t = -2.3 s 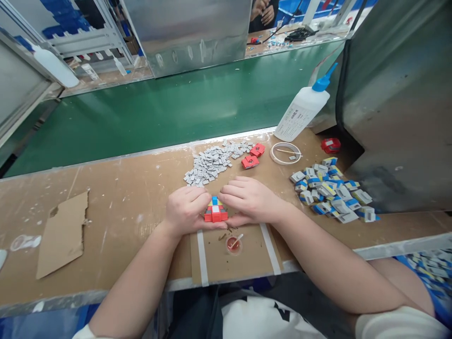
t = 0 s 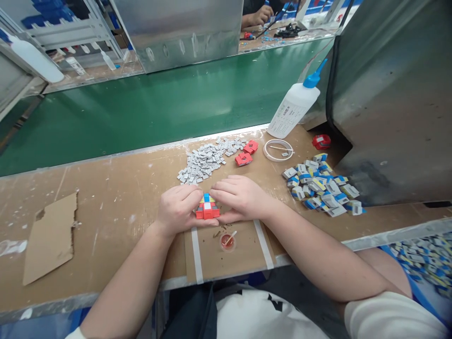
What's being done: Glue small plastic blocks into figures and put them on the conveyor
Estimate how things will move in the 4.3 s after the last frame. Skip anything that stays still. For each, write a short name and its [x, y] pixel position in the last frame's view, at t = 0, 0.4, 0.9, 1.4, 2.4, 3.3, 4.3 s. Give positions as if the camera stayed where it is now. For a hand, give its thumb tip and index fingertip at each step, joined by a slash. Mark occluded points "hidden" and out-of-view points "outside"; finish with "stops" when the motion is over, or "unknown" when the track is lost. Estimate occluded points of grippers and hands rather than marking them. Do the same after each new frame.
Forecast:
red, blue and yellow block figure: [208, 207] [207, 207] [207, 207] [207, 207] [241, 301] hidden hidden
left hand: [222, 224]/[201, 202] [221, 224]/[201, 203] [222, 225]/[201, 203] [222, 225]/[200, 203] [266, 315]/[204, 285] unknown

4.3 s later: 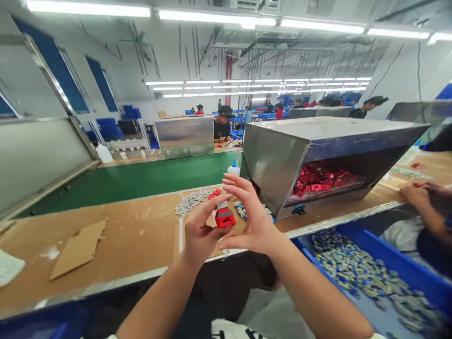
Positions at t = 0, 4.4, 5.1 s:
red, blue and yellow block figure: [224, 214] [235, 257] [209, 199]
right hand: [217, 251]/[221, 189] [243, 253]/[232, 256] [205, 205]/[206, 205]

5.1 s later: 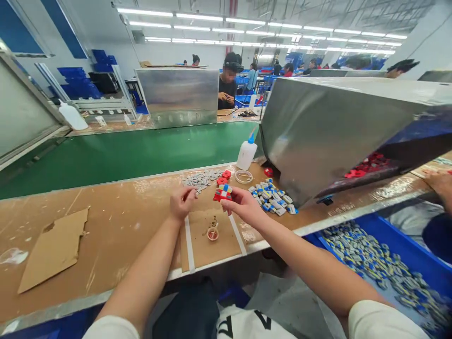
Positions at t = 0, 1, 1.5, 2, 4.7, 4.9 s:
red, blue and yellow block figure: [224, 193] [211, 154] [203, 141] [203, 141] [218, 141] [199, 150]
red plastic block: [222, 181] [222, 181] [222, 181] [221, 183] [210, 205] [209, 199]
left hand: [195, 189]/[198, 190] [205, 194]/[203, 204] [206, 194]/[204, 204] [208, 195]/[205, 204] [214, 207]/[209, 201] [214, 203]/[210, 196]
right hand: [218, 201]/[216, 197] [209, 154]/[214, 153] [211, 144]/[210, 140] [223, 189]/[223, 182] [214, 142]/[217, 142] [200, 149]/[202, 151]

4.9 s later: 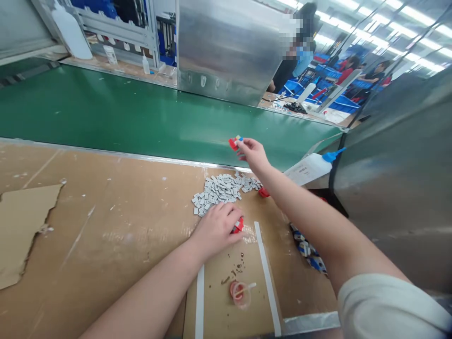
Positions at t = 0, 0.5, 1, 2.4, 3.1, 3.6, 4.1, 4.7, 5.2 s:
red, blue and yellow block figure: [236, 143] [243, 210] [242, 225] [241, 259] [240, 256] [234, 255] [235, 255] [242, 256] [242, 256]
red plastic block: [238, 225] hidden hidden [231, 219] stops
left hand: [243, 234]/[239, 219] [251, 223]/[241, 197] [259, 250]/[246, 210] [266, 273]/[234, 250] [268, 278]/[232, 248] [265, 273]/[237, 247] [266, 276]/[234, 248] stops
right hand: [238, 142]/[238, 144] [254, 209]/[242, 201] [247, 242]/[250, 214] [253, 273]/[261, 249] [253, 271]/[261, 246] [247, 268]/[250, 241] [247, 267]/[253, 243] [250, 271]/[260, 247] [250, 272]/[261, 248]

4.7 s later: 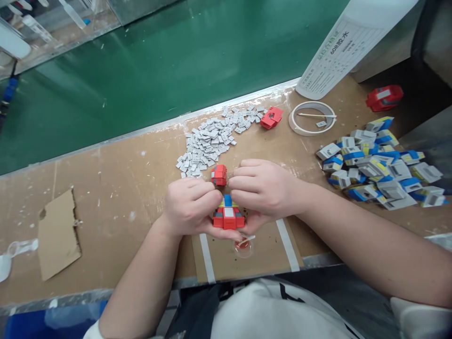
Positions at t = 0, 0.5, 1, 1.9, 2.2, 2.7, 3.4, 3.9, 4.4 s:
red, blue and yellow block figure: [228, 214] [228, 213] [227, 213] [228, 212] [228, 212] [209, 181] [222, 177] [250, 151] [337, 108]
left hand: [249, 236]/[206, 211] [249, 236]/[207, 210] [251, 240]/[206, 212] [249, 241]/[206, 212] [250, 240]/[207, 211] [225, 202]/[198, 176] [229, 217]/[206, 169] [201, 216]/[201, 163] [209, 190]/[214, 170]
right hand: [230, 232]/[248, 201] [230, 232]/[249, 201] [230, 232]/[249, 200] [230, 230]/[249, 200] [230, 233]/[249, 200] [219, 198]/[222, 188] [226, 182]/[214, 189] [244, 191]/[205, 172] unknown

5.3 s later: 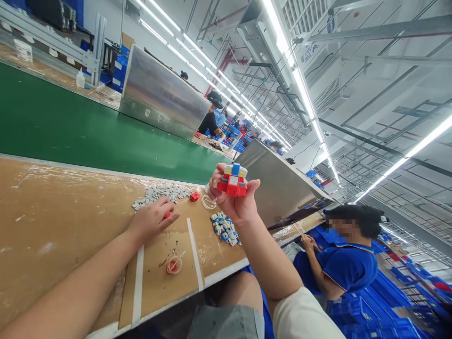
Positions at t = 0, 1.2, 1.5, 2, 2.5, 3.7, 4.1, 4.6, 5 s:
red, blue and yellow block figure: [233, 180] [178, 155] [221, 188] stops
red plastic block: [167, 215] [171, 227] [172, 221] [173, 213] [173, 214] [175, 220] stops
left hand: [179, 212]/[170, 216] [176, 221]/[169, 221] [173, 225]/[173, 216] [180, 217]/[181, 208] [186, 224]/[184, 207] [189, 233]/[184, 216] [185, 232]/[185, 218] [178, 233]/[183, 220] [179, 235]/[180, 222]
right hand: [255, 179]/[211, 168] [182, 159]/[185, 160] [185, 165]/[185, 164] [187, 247]/[194, 255] [176, 252]/[188, 257] [184, 250]/[193, 257] [186, 249]/[195, 257] [184, 250]/[195, 257] [189, 246]/[197, 254]

